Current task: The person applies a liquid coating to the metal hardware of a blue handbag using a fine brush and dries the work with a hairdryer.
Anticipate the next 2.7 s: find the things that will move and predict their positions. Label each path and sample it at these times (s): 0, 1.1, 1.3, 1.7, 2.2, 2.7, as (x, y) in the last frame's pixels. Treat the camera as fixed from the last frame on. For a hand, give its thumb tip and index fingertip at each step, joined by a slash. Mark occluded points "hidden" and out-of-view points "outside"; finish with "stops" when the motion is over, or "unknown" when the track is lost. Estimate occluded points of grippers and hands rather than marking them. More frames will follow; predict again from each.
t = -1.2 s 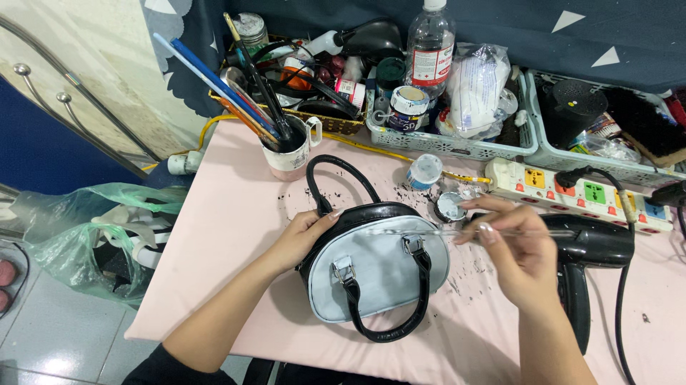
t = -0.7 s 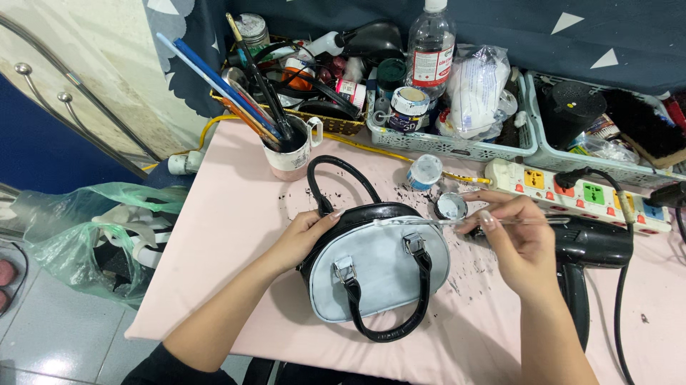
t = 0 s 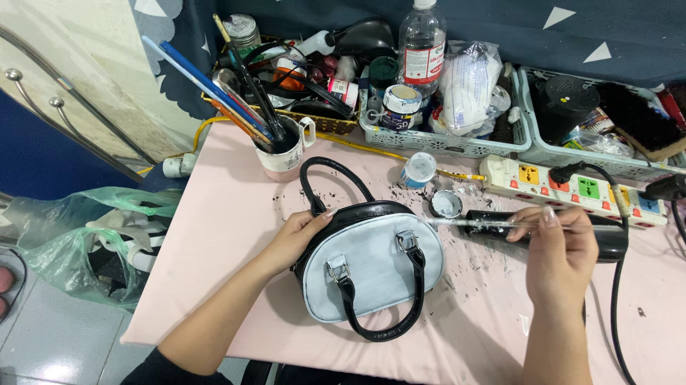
thin silver paintbrush: (514, 224) (505, 229) (515, 240) (531, 255) (517, 273) (518, 283)
right hand: (544, 214)/(543, 232) (522, 218)/(524, 233) (535, 228)/(533, 246) (552, 245)/(552, 262) (540, 265)/(543, 285) (543, 278)/(541, 292)

